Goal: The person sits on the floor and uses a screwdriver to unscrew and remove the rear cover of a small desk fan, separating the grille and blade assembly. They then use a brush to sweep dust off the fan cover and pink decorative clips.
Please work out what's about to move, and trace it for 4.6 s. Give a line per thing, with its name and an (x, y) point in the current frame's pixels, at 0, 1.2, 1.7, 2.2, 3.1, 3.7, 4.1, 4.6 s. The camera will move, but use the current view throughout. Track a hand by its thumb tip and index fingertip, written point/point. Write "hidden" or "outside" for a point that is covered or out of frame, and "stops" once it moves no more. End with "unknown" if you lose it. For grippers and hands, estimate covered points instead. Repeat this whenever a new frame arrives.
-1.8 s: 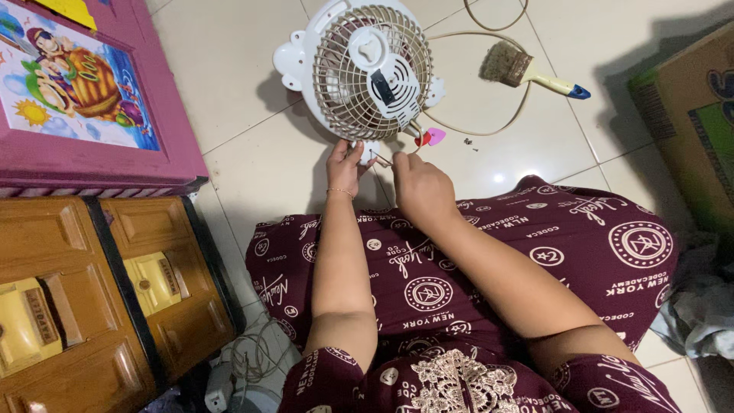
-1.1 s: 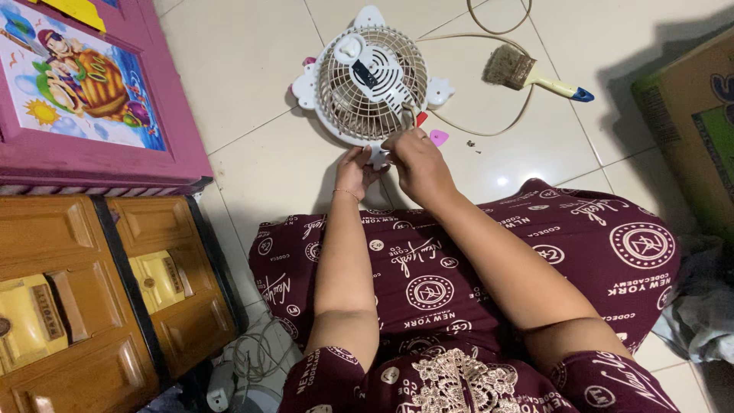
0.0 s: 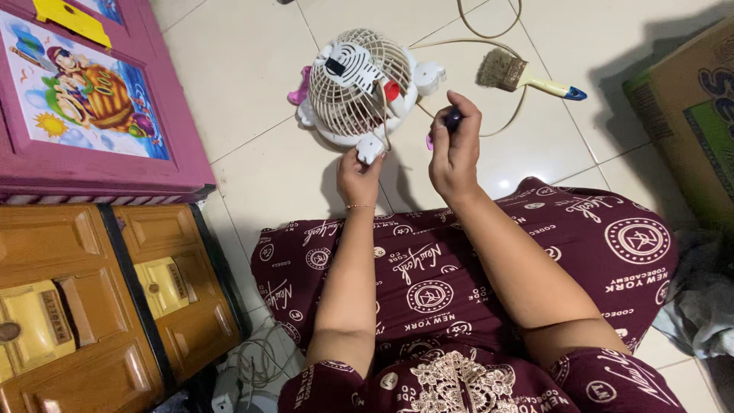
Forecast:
small white desk fan: (362, 89) (370, 92) (371, 88) (371, 89) (373, 92) (374, 91) (373, 91) (383, 95)
blue-handled screwdriver: (452, 119) (415, 163) (417, 164) (414, 166) (416, 167) (418, 166) (446, 140) (429, 140)
left hand: (381, 154)/(363, 146) (399, 159)/(380, 158) (392, 156)/(381, 155) (391, 156)/(387, 151) (393, 157)/(394, 149) (393, 155)/(394, 150) (383, 162)/(379, 155) (400, 167)/(395, 162)
right hand: (438, 125)/(448, 100) (400, 160)/(399, 143) (400, 158)/(398, 147) (398, 160)/(396, 147) (400, 163)/(396, 147) (401, 162)/(397, 148) (429, 127)/(437, 131) (415, 145)/(424, 131)

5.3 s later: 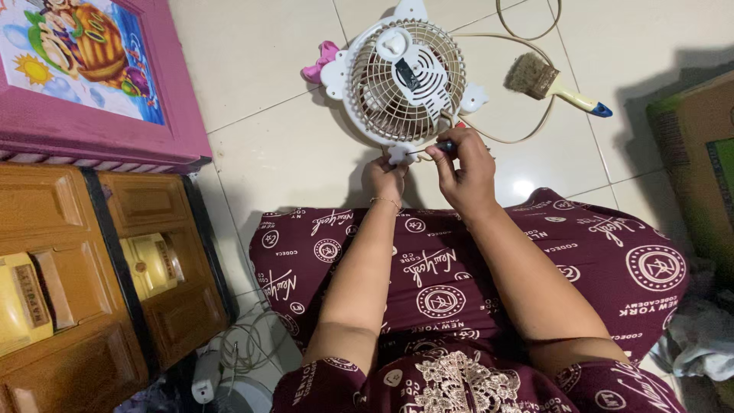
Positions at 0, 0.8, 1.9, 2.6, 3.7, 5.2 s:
small white desk fan: (404, 81) (402, 83) (401, 82) (401, 82) (399, 82) (371, 73)
blue-handled screwdriver: (439, 147) (432, 146) (423, 136) (426, 159) (483, 122) (581, 132)
left hand: (406, 156)/(393, 148) (404, 156)/(395, 149) (404, 154)/(387, 148) (403, 154)/(397, 148) (397, 155)/(381, 146) (477, 152)/(479, 147)
right hand: (427, 147)/(444, 139) (418, 149)/(434, 139) (424, 144)/(426, 124) (405, 167)/(428, 142) (487, 118)/(497, 99) (605, 115)/(609, 114)

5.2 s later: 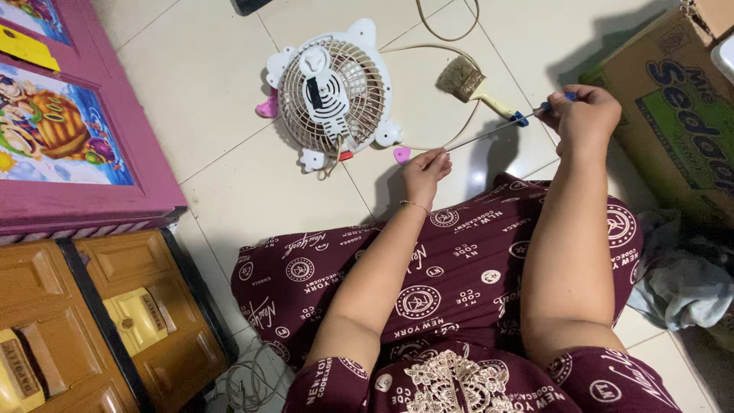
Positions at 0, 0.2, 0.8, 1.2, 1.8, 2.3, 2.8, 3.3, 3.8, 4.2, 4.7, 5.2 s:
blue-handled screwdriver: (539, 110) (539, 109) (510, 95) (449, 107) (426, 125) (431, 118) (430, 132) (433, 151) (427, 154) (425, 155) (417, 152) (412, 147)
left hand: (446, 149)/(448, 144) (444, 163)/(443, 156) (388, 140)/(389, 148) (376, 123)/(385, 118) (390, 134)/(387, 133) (427, 150)/(419, 149) (383, 157)/(375, 119) (379, 181)/(376, 142) (383, 184)/(381, 146) stops
right hand: (557, 90)/(561, 89) (557, 87)/(563, 85) (524, 80)/(535, 75) (452, 106)/(465, 94) (422, 127)/(434, 116) (426, 119)/(439, 109) (427, 135)/(437, 125) (432, 154)/(450, 147) (426, 162)/(439, 149) (422, 163)/(434, 148) (420, 165)/(421, 144) (420, 163)/(414, 141)

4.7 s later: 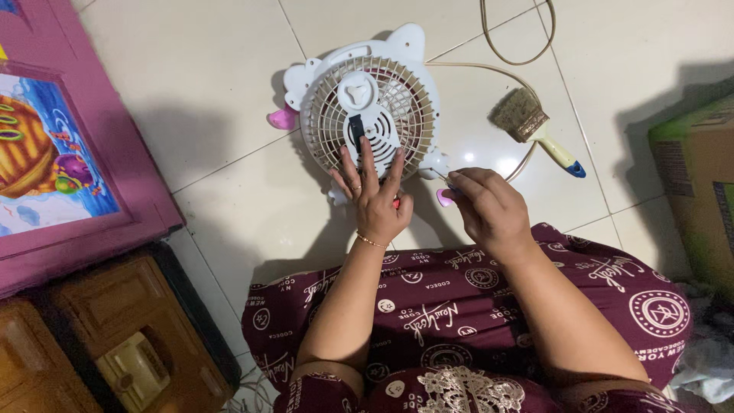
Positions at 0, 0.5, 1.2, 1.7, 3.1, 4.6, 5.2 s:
blue-handled screwdriver: (448, 181) (443, 175) (448, 174) (445, 170) (438, 170) (442, 167) (442, 166)
left hand: (399, 190)/(403, 151) (400, 190)/(404, 150) (400, 188)/(404, 146) (442, 182)/(443, 159) (443, 174)/(439, 157) (437, 177)/(440, 155) (430, 175)/(445, 150)
right hand: (448, 193)/(456, 176) (449, 191)/(449, 172) (447, 187)/(455, 169) (467, 186)/(451, 176) (443, 178)/(445, 165) (447, 176)/(448, 163) (452, 175)/(445, 167)

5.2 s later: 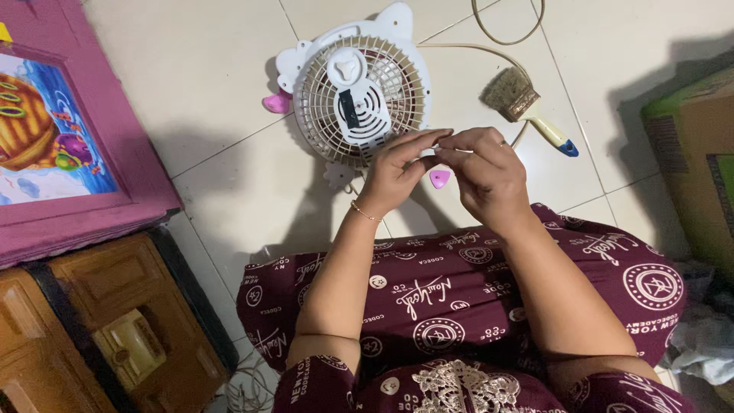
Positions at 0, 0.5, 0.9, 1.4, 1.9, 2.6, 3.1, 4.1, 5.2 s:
left hand: (426, 162)/(440, 136) (432, 162)/(441, 138) (438, 160)/(436, 144) (434, 157)/(431, 143) (435, 156)/(431, 140) (429, 154)/(430, 148) (431, 156)/(435, 145) (403, 150)/(360, 104) (405, 164)/(360, 111)
right hand: (446, 158)/(438, 149) (449, 163)/(435, 151) (435, 159)/(440, 145) (444, 166)/(434, 143) (453, 167)/(432, 152) (450, 161)/(431, 153) (446, 160)/(434, 153) (444, 162)/(444, 149) (455, 169)/(450, 162)

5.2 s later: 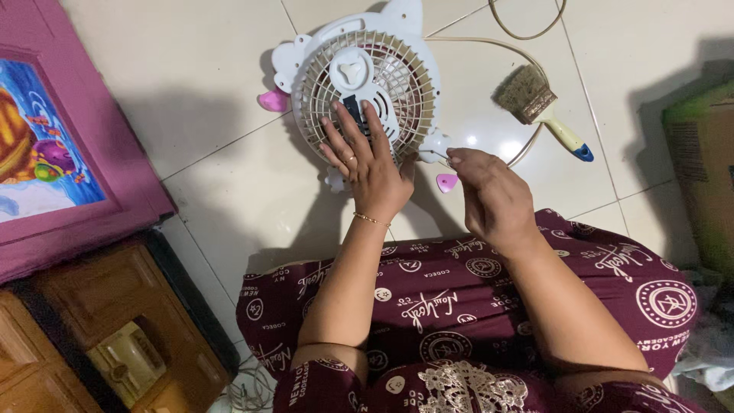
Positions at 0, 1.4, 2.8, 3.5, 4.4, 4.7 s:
small white desk fan: (364, 91) (344, 74) (334, 74) (332, 70) (326, 62) (327, 63)
blue-handled screwdriver: (446, 157) (552, 131) (549, 124) (455, 160) hidden hidden
pink triangular plastic piece: (446, 181) (446, 181) (446, 181) (446, 181) (447, 134) (448, 123)
left hand: (408, 159)/(362, 105) (385, 147)/(339, 85) (405, 148)/(395, 154) (384, 115)/(385, 118) (365, 107)/(379, 121) (369, 113)/(372, 110)
right hand: (462, 170)/(459, 165) (578, 119)/(576, 115) (574, 107)/(578, 97) (478, 134)/(466, 120) (426, 153)/(428, 145) (447, 126)/(450, 120)

